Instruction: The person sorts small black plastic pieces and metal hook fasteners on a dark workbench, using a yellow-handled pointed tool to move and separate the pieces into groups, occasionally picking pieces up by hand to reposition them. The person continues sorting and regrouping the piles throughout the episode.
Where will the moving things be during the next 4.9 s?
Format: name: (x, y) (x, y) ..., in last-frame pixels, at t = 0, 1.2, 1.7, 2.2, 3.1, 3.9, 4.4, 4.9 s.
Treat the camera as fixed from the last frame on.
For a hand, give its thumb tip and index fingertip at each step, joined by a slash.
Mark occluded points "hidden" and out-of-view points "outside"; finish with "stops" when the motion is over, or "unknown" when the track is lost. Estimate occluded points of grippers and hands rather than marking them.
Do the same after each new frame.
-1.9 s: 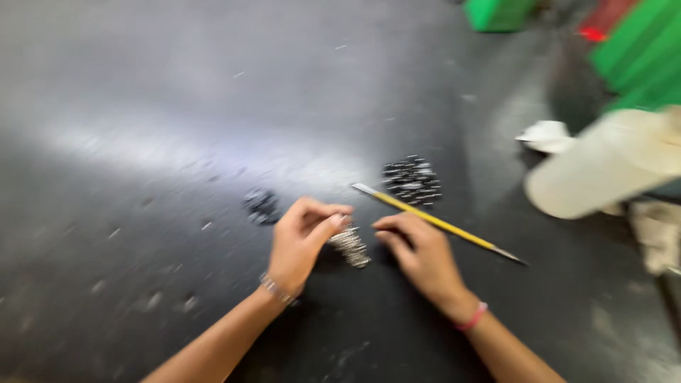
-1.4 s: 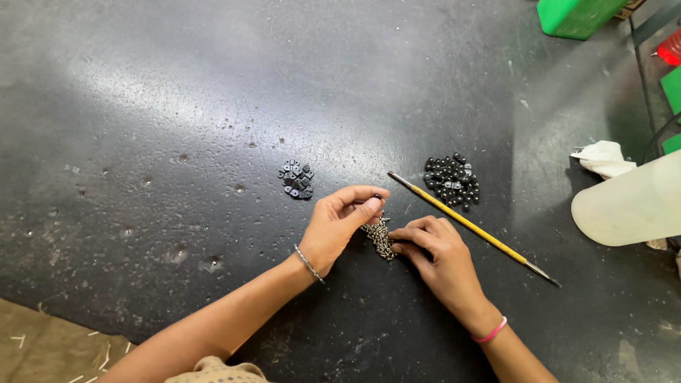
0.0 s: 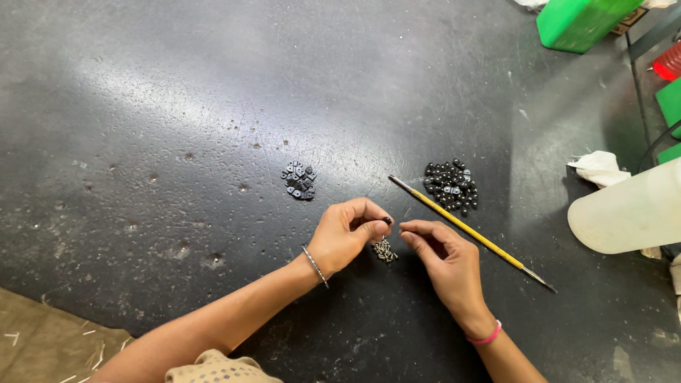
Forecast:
yellow-handled pointed tool: (471, 232) (471, 232) (471, 232) (471, 232) (472, 229) (465, 245) stops
small black plastic piece: (387, 221) (405, 234) (407, 238) (402, 241) hidden (357, 190) (361, 193) (365, 197)
left hand: (385, 224)/(387, 223) (400, 241)/(397, 239) (399, 245)/(393, 240) (394, 246)/(390, 241) (380, 215)/(383, 203) (352, 192)/(363, 184) (355, 195)/(363, 188) (361, 201)/(368, 193)
right hand: (409, 238)/(406, 226) (417, 235)/(418, 230) (416, 238)/(408, 229) (420, 241)/(406, 235) (442, 214)/(445, 201) (426, 226)/(429, 212) stops

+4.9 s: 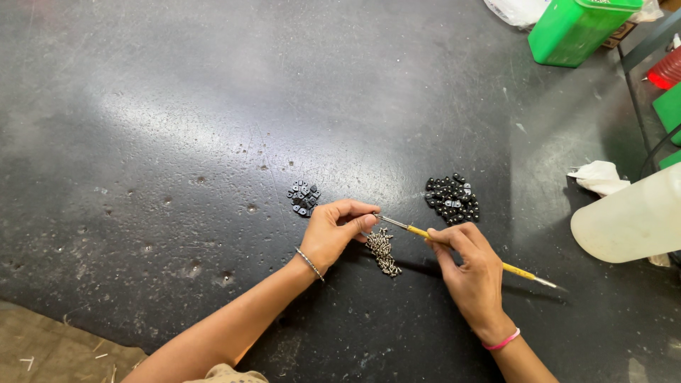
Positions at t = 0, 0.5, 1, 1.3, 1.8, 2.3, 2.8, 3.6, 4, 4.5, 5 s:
right hand: (431, 242)/(432, 228) (435, 240)/(432, 230) (437, 236)/(431, 229) (438, 240)/(438, 232) (440, 236)/(438, 229) (444, 234)/(439, 228) (438, 236)/(437, 229) (441, 232)/(436, 228) (425, 241)/(425, 229) (423, 242)/(425, 230) (443, 237)/(437, 224)

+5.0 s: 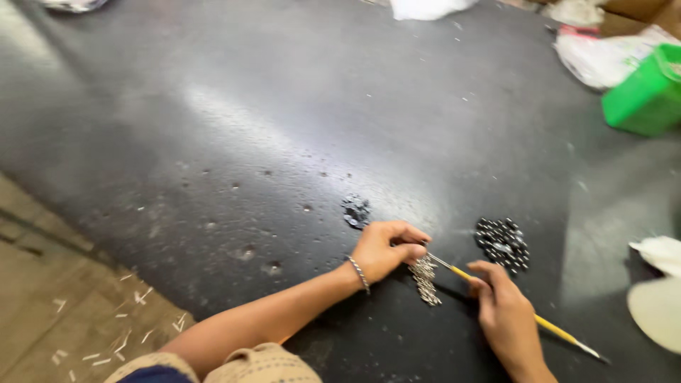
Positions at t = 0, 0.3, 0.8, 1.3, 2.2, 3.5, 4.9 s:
yellow-handled pointed tool: (513, 305) (509, 295) (512, 291) (511, 290) (504, 288) (510, 294) hidden
left hand: (419, 250)/(425, 239) (428, 248)/(433, 237) (427, 246)/(432, 234) (428, 247)/(433, 236) (428, 244)/(432, 233) (428, 246)/(433, 235) (440, 222)/(445, 217)
right hand: (480, 284)/(476, 269) (481, 278)/(482, 269) (482, 276)/(483, 268) (481, 277)/(483, 268) (472, 278)/(482, 268) (479, 277)/(481, 268) (457, 220)/(463, 213)

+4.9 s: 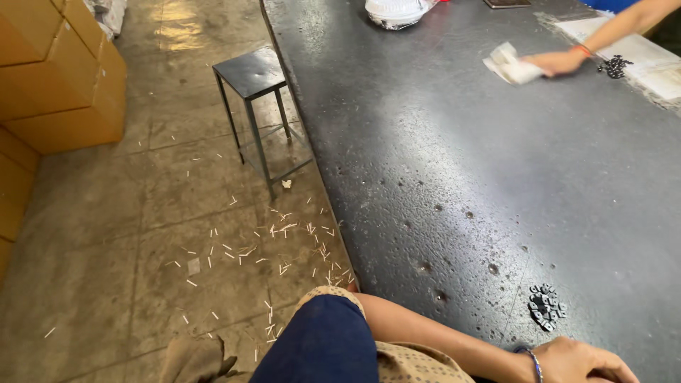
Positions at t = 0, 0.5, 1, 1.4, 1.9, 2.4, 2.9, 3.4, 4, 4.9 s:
left hand: outside outside outside outside (600, 360)/(612, 356) (535, 330)/(548, 317) (539, 318)/(541, 314) (552, 316)/(554, 306) outside (531, 368)/(542, 374)

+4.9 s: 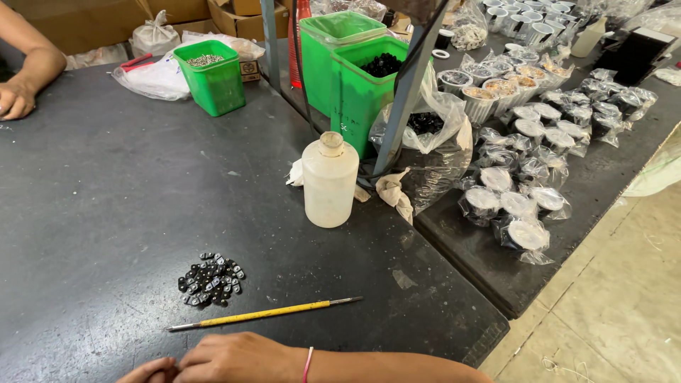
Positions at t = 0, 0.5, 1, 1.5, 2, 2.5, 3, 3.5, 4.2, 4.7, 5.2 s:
small black plastic piece: hidden hidden (160, 364) (162, 363) (164, 361) (167, 368) (195, 364) (199, 354) (209, 349) stops
left hand: (182, 349)/(188, 338) (180, 343)/(184, 329) (177, 343)/(181, 326) (173, 351)/(176, 329) (168, 356)/(169, 339) (178, 353)/(178, 339) (189, 374)/(184, 369) (190, 374)/(189, 359) (199, 367)/(199, 354) (197, 372)/(195, 361) (196, 365)/(195, 354)
right hand: outside/(191, 382) (207, 382)/(203, 379) (205, 379)/(204, 373) (205, 381)/(206, 377) (205, 374)/(204, 367) (200, 365)/(194, 359) (197, 366)/(199, 357) (211, 352)/(206, 349) (219, 348)/(217, 337) (226, 343)/(220, 339) (217, 352)/(214, 335)

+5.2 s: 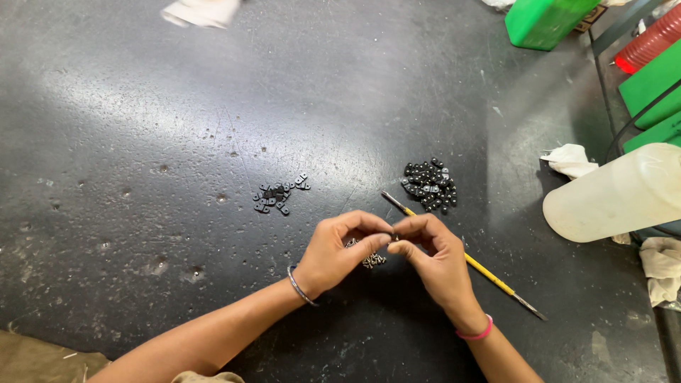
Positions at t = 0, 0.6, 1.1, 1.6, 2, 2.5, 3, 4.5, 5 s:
small black plastic piece: (394, 237) (364, 201) (364, 202) (374, 212) (386, 226) (390, 233) (390, 229) (390, 229) (355, 194)
left hand: (381, 238)/(384, 230) (360, 206)/(369, 198) (362, 207)/(370, 201) (369, 219)/(370, 215) (379, 232)/(376, 231) (384, 237)/(383, 237) (382, 235)/(382, 232) (386, 239)/(391, 222) (357, 202)/(358, 193)
right hand: (393, 242)/(399, 230) (391, 245)/(396, 240) (394, 241)/(399, 234) (394, 237)/(392, 228) (400, 236)/(401, 226) (400, 238)/(401, 229) (398, 237)/(399, 227) (399, 233)/(393, 227) (419, 226)/(427, 217)

